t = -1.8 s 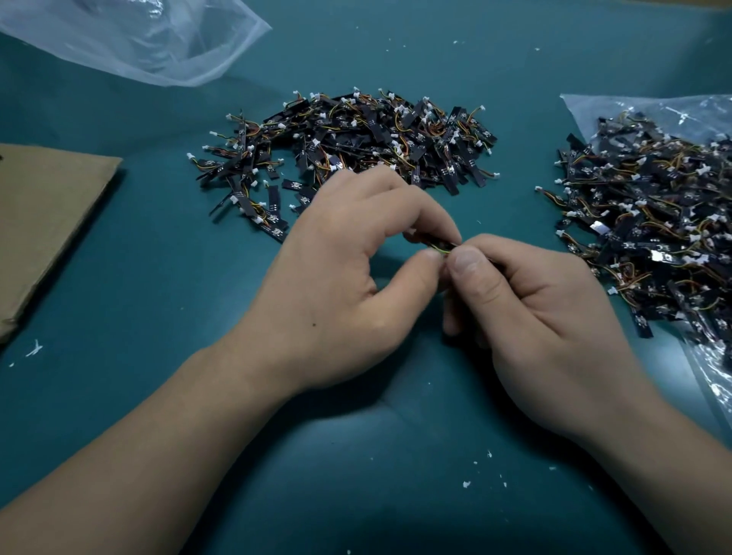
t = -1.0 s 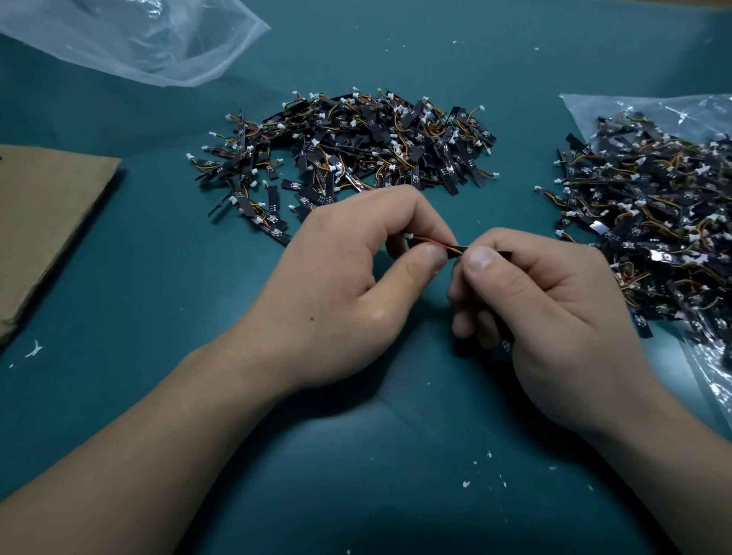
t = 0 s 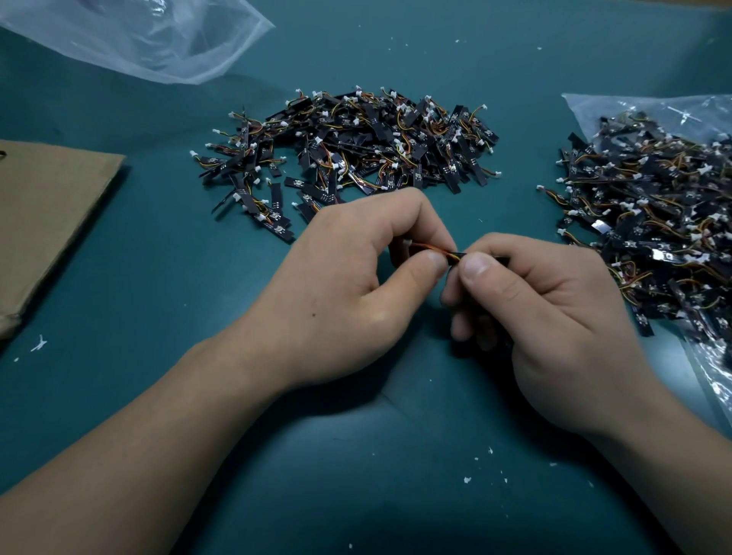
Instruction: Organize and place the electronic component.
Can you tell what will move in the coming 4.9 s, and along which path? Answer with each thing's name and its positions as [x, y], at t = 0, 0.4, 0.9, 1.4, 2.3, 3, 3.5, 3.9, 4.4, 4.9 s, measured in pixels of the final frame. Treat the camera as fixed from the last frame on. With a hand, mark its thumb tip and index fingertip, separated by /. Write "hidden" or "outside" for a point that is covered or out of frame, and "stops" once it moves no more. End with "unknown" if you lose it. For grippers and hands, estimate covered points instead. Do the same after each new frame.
black circuit strip with wired connector: hidden hidden hidden hidden [362, 224] [468, 244] [458, 262] [446, 262] [434, 252] [439, 263]
left hand: [435, 255]/[441, 262] [432, 254]/[439, 261] [430, 253]/[435, 261] [406, 221]/[428, 224] [362, 166]/[372, 165] [444, 248]/[459, 203] [456, 239]/[457, 216] [422, 257]/[454, 230] [416, 237]/[431, 246] [418, 253]/[424, 293]
right hand: [471, 253]/[449, 300] [469, 255]/[448, 303] [465, 257]/[445, 302] [482, 263]/[487, 331] [480, 240]/[454, 243] [488, 222]/[476, 267] [474, 235]/[462, 284] [474, 235]/[467, 287] [456, 237]/[455, 279] [457, 261]/[455, 310]

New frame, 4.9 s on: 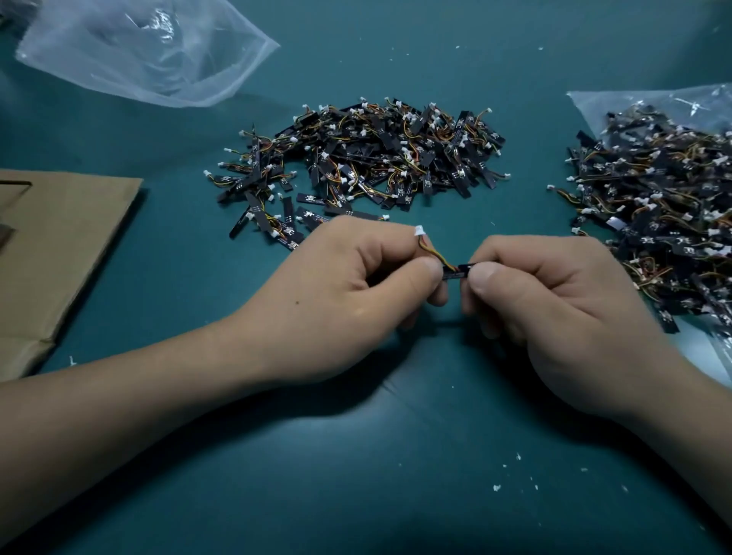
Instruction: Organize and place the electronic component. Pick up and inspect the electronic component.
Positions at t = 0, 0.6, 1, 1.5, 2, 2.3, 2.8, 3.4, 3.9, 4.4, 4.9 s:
black circuit strip with wired connector: [455, 270] [453, 274] [455, 286] [455, 284] [456, 295] [457, 293] hidden hidden hidden hidden hidden
black circuit strip with wired connector: hidden hidden hidden hidden hidden hidden hidden [432, 282] [444, 275] [452, 285] [457, 274]
left hand: [434, 261]/[442, 300] [433, 267]/[433, 307] [434, 283]/[437, 321] [434, 280]/[434, 321] [437, 283]/[433, 323] [437, 283]/[434, 321] [429, 313]/[418, 257] [419, 286]/[449, 241] [428, 259]/[447, 234] [448, 261]/[444, 272] [445, 262]/[430, 277]
right hand: [473, 267]/[474, 316] [470, 274]/[475, 324] [475, 285]/[476, 336] [476, 284]/[478, 337] [470, 296]/[485, 345] [478, 297]/[509, 347] [459, 277]/[443, 284] [428, 294]/[417, 279] [442, 282]/[448, 291] [454, 284]/[462, 314] [463, 284]/[483, 329]

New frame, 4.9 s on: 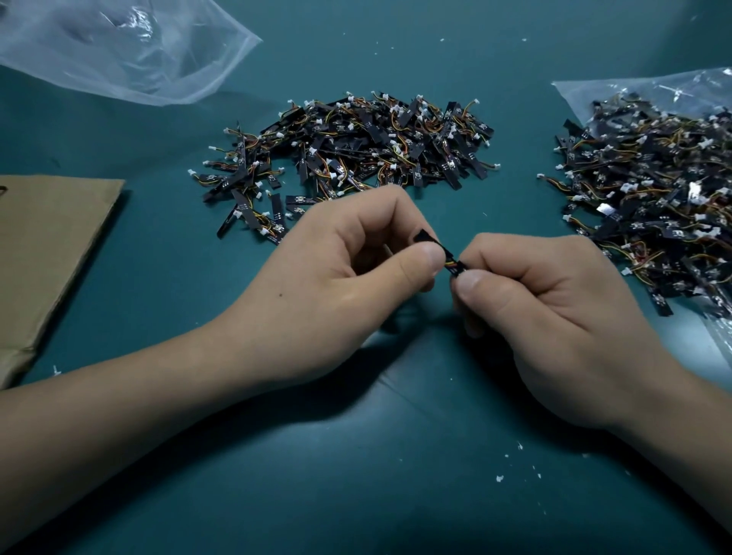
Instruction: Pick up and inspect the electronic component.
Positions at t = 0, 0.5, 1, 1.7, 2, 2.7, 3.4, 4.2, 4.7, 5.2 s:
black circuit strip with wired connector: [452, 264] [446, 277] [449, 269] [445, 288] [442, 302] [444, 306] [442, 324] hidden hidden hidden
black circuit strip with wired connector: [344, 209] [344, 209] [344, 209] [344, 209] [344, 209] [344, 209] [344, 209] [438, 300] [415, 279] [445, 266]
left hand: [440, 252]/[425, 269] [430, 266]/[418, 284] [433, 260]/[419, 277] [420, 294]/[418, 304] [415, 305]/[405, 307] [428, 315]/[409, 317] [418, 317]/[405, 319] [408, 304]/[441, 291] [382, 237]/[404, 212] [436, 272]/[446, 269]
right hand: [458, 275]/[480, 319] [462, 279]/[475, 325] [463, 272]/[473, 317] [466, 285]/[476, 310] [455, 303]/[449, 339] [462, 310]/[458, 345] [460, 305]/[522, 361] [488, 235]/[463, 266] [405, 313]/[414, 309] [461, 261]/[469, 302]

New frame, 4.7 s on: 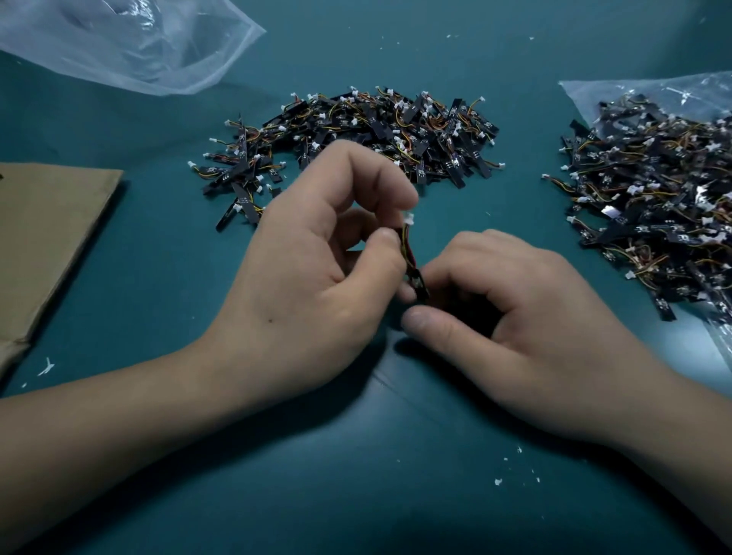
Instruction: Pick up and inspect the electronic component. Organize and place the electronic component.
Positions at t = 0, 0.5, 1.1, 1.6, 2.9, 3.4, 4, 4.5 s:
black circuit strip with wired connector: [416, 278] [447, 265] [458, 260] [446, 261] [441, 283] [439, 291] [440, 298] hidden
left hand: [383, 235]/[407, 209] [437, 271]/[448, 268] [442, 256]/[435, 278] [425, 252]/[420, 279] [420, 293]/[408, 305] [423, 297]/[401, 308] [424, 302]/[394, 307] [414, 276]/[447, 257]
right hand: [405, 312]/[414, 308] [463, 260]/[470, 302] [483, 255]/[478, 299] [466, 258]/[457, 291] [458, 289]/[450, 329] [454, 299]/[458, 338] [450, 300]/[460, 343] [564, 189]/[525, 173]

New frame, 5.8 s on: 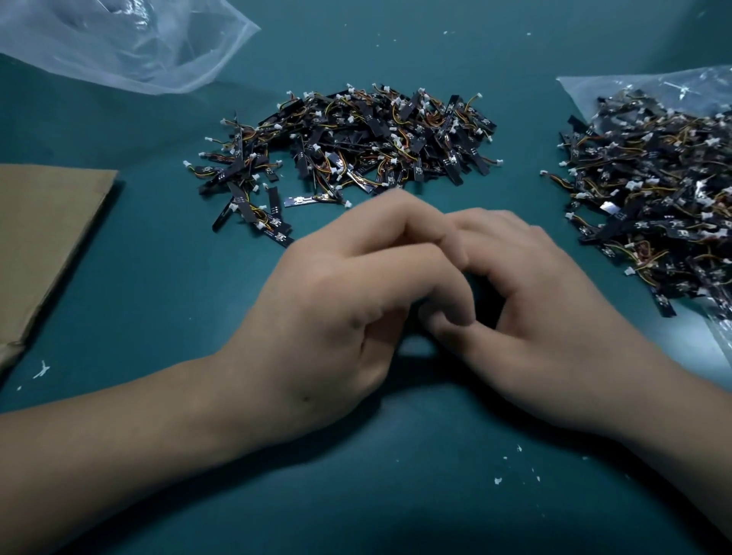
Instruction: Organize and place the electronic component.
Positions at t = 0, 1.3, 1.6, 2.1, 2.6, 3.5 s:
black circuit strip with wired connector: hidden [443, 275] [440, 250] [446, 269] [448, 264] [448, 258]
left hand: [406, 277]/[448, 309] [419, 269]/[408, 303] [416, 249]/[412, 290] [433, 257]/[426, 297] [430, 256]/[426, 293] [425, 247]/[406, 291]
right hand: [427, 310]/[412, 286] [461, 236]/[458, 246] [528, 217]/[476, 195] [467, 259]/[463, 295] [472, 251]/[467, 289] [468, 252]/[456, 286]

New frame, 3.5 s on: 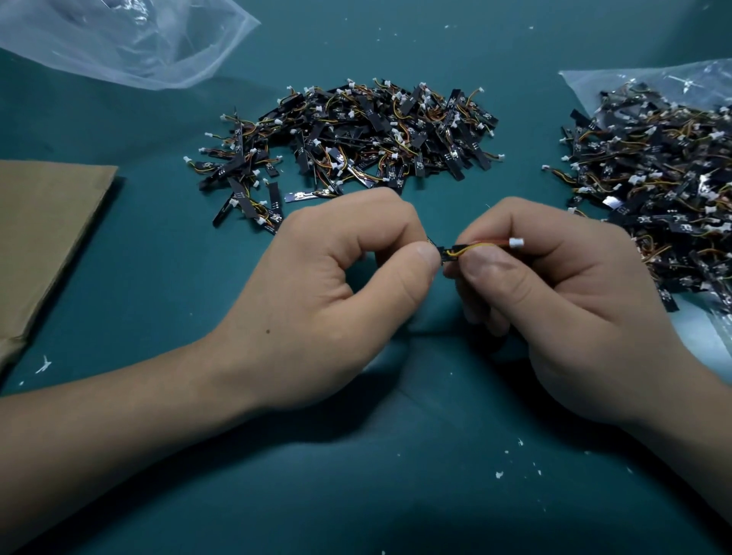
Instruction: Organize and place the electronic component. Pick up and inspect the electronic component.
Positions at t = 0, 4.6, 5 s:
black circuit strip with wired connector: [450, 252] [441, 301] [598, 168]
left hand: [426, 241]/[407, 285] [408, 297]/[401, 316] [370, 270]/[440, 222]
right hand: [470, 245]/[458, 280] [446, 298]/[491, 354] [524, 193]/[488, 182]

